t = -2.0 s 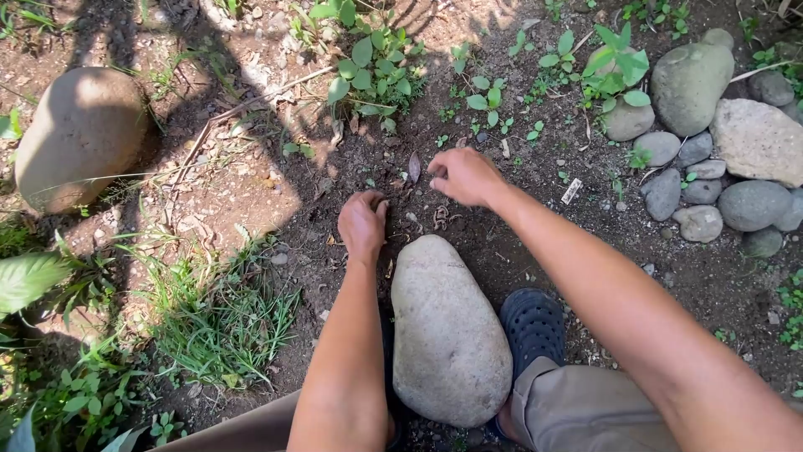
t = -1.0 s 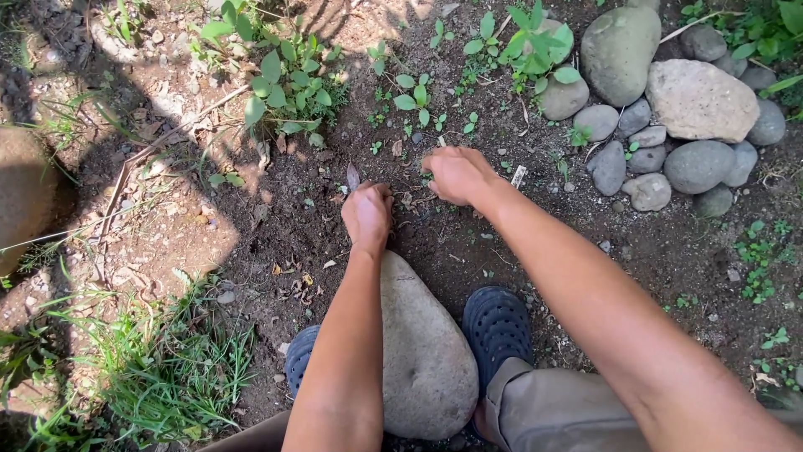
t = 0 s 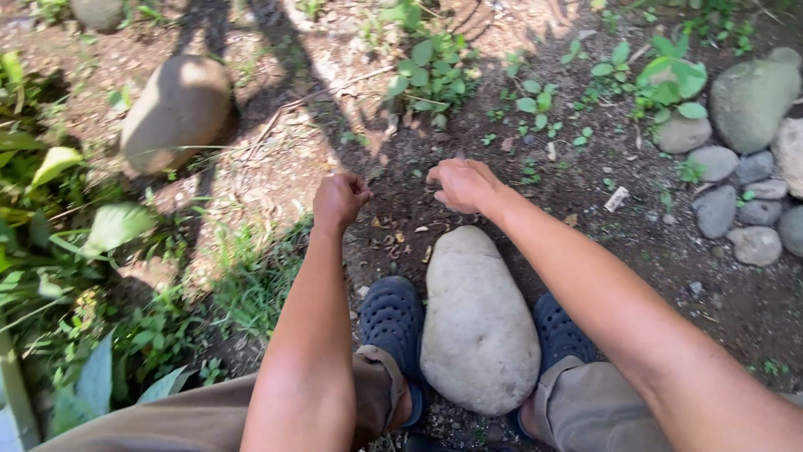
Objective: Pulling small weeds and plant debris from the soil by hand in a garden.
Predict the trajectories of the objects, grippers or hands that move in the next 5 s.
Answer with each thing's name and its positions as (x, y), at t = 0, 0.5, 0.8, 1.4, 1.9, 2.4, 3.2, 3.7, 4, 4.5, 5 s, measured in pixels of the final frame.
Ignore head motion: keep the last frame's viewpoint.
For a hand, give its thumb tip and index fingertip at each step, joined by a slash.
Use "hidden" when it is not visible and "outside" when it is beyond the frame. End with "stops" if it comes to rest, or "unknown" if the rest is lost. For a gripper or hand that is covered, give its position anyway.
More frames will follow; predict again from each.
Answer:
curly dry plant scraps: (482, 206) (482, 206) (482, 206) (482, 206) (482, 206) (482, 206) (482, 206) (482, 206) (461, 206) (455, 203) (449, 201)
left hand: (368, 198)/(367, 197) (338, 230)/(341, 217) (373, 238)/(374, 233) (405, 254)/(404, 231) (344, 211)/(336, 190) (487, 229)/(490, 207) (472, 191)/(473, 187) (433, 213)/(421, 221) (421, 216)/(424, 221) (396, 205)/(400, 211) (417, 236)/(418, 228)
right hand: (439, 190)/(436, 181) (380, 212)/(376, 202) (438, 197)/(436, 188) (438, 192)/(437, 186) (490, 164)/(489, 156) (555, 206)/(555, 201) (531, 201)/(518, 191) (481, 210)/(473, 199) (464, 211)/(460, 206) (456, 217)/(452, 214) (447, 218)/(445, 221)

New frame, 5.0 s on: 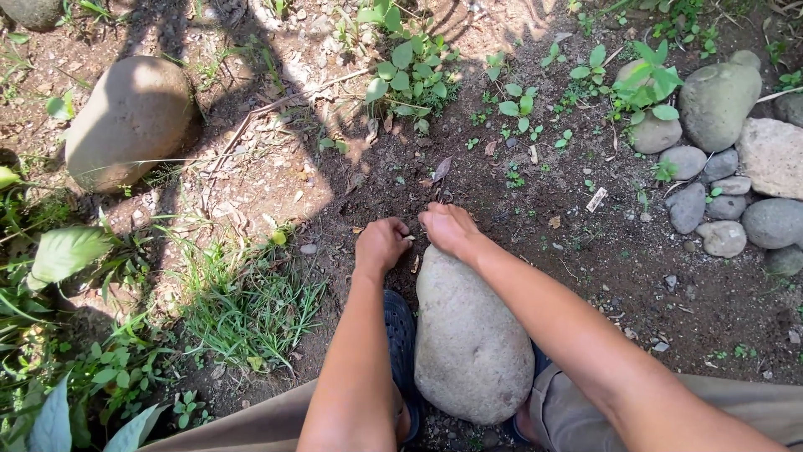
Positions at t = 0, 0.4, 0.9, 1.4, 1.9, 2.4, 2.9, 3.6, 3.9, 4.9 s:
curly dry plant scraps: (436, 209) (432, 206) (435, 203) (399, 201) hidden hidden hidden hidden hidden hidden
left hand: (407, 246)/(407, 238) (409, 245)/(410, 244) (413, 262)/(417, 261) (345, 226)/(344, 225) (275, 237)/(276, 230) (321, 233)/(323, 227) (337, 211)/(340, 206) (442, 185)/(434, 177) (438, 183)/(433, 179) (268, 248)/(270, 251)
right hand: (436, 226)/(433, 228) (427, 215)/(428, 219) (435, 215)/(435, 214) (393, 210)/(395, 211) (341, 222)/(337, 217) (332, 267)/(319, 256) (355, 222)/(350, 218) (464, 201)/(460, 191) (458, 190)/(453, 181) (350, 220)/(320, 211)

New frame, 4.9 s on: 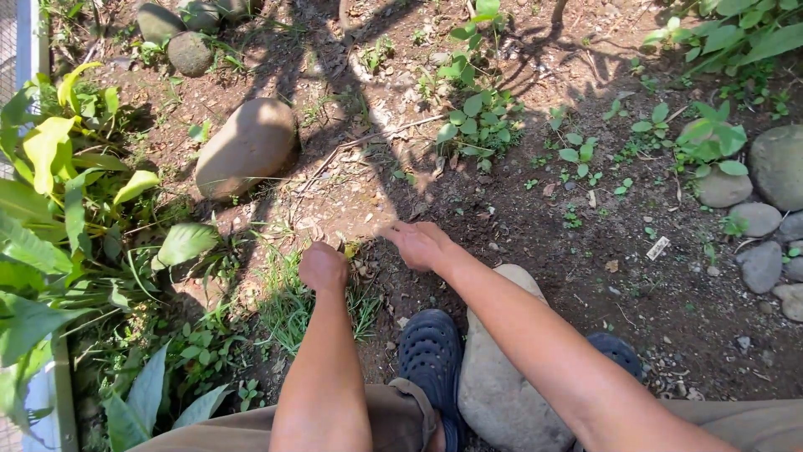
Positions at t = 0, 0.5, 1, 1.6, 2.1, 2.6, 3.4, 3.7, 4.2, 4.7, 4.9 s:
left hand: (331, 259)/(333, 263) (420, 236)/(418, 233) (495, 225)/(496, 223) (540, 229)/(540, 222) (540, 227)/(541, 221) (535, 228)/(537, 222) (533, 232)/(534, 227) stops
right hand: (408, 239)/(382, 229) (475, 240)/(464, 222) (529, 224)/(528, 216) (563, 232)/(569, 217) (564, 226)/(560, 225) (557, 226)/(554, 223) (565, 215)/(569, 207) (562, 217)/(561, 215) (569, 228)/(567, 225) (563, 230)/(570, 217) (562, 229)/(565, 218)

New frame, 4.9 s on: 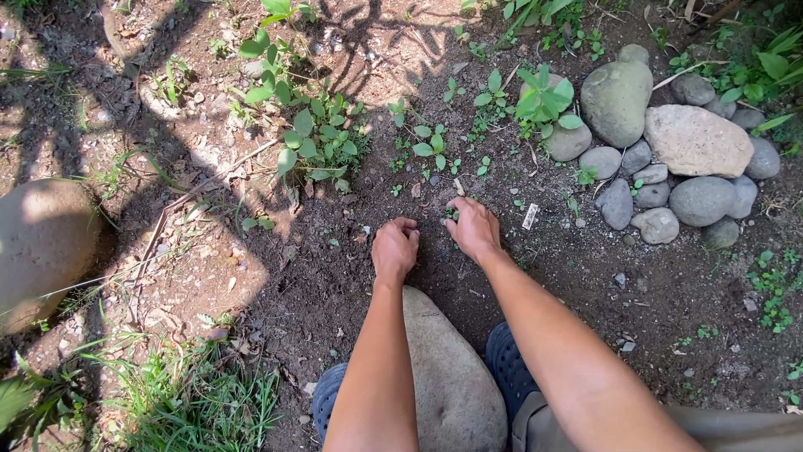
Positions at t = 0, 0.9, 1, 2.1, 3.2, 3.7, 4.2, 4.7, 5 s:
small leafy green weed: (452, 215) (460, 206) (461, 202) (495, 161) (491, 195) (481, 195) stops
left hand: (415, 236)/(415, 230) (416, 237)/(416, 231) (420, 236)/(420, 229) (488, 181)/(477, 161) (491, 208)/(482, 190) (475, 204)/(469, 189) (469, 202)/(464, 190) (472, 211)/(469, 190) (491, 214)/(489, 202)
right hand: (448, 224)/(448, 211) (459, 214)/(457, 211) (460, 210)/(460, 204) (497, 181)/(493, 169) (499, 214)/(498, 201) (490, 213)/(484, 198) stops

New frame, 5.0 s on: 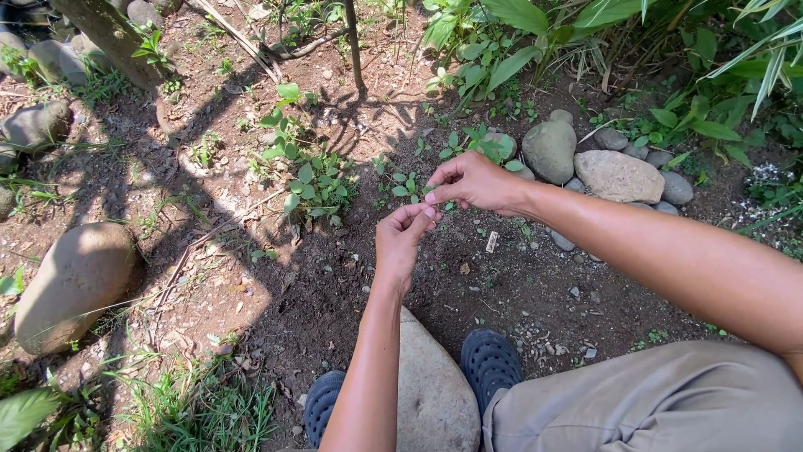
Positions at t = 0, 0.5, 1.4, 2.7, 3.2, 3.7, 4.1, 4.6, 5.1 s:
small leafy green weed: (427, 195) (425, 192) (426, 191) (424, 197) (422, 197) (415, 193) (326, 214) (264, 301) hidden
left hand: (434, 211)/(434, 204) (435, 210)/(435, 205) (434, 208)/(428, 198) (424, 214)/(414, 198) (416, 211)/(410, 203) (396, 202)/(396, 201) (306, 232)/(304, 227) (193, 309)/(193, 310) (196, 298)/(196, 298)
right hand: (428, 205)/(427, 195) (426, 203)/(425, 194) (428, 202)/(427, 192) (431, 208)/(429, 198) (429, 208)/(427, 197) (423, 198)/(420, 191) (332, 211)/(332, 208) (267, 301)/(269, 301) (245, 318)/(254, 319)

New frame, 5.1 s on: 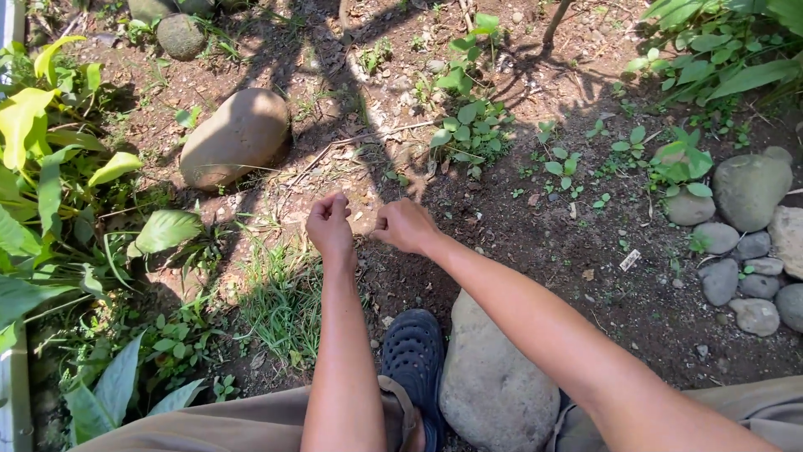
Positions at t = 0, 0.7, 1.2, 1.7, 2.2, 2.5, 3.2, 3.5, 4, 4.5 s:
two-leaf green seedling: (601, 201) (601, 201) (601, 201) (601, 201) (601, 201) (602, 201) (599, 137) (626, 130) (662, 176) (656, 193)
left hand: (342, 195)/(340, 195) (487, 201)/(486, 198) (562, 204)/(559, 196) (580, 204)/(576, 195) (568, 207)/(564, 199) (568, 209)/(565, 201) (600, 166)/(577, 145) (621, 150)/(602, 138) (632, 188)/(633, 180) (636, 213)/(633, 205)
right hand: (375, 232)/(381, 236) (529, 224)/(527, 229) (599, 228)/(594, 226) (600, 224)/(602, 216) (596, 213)/(598, 209) (600, 213)/(597, 208) (588, 150)/(584, 146) (611, 142)/(612, 141) (644, 186)/(638, 181) (640, 203)/(635, 199)

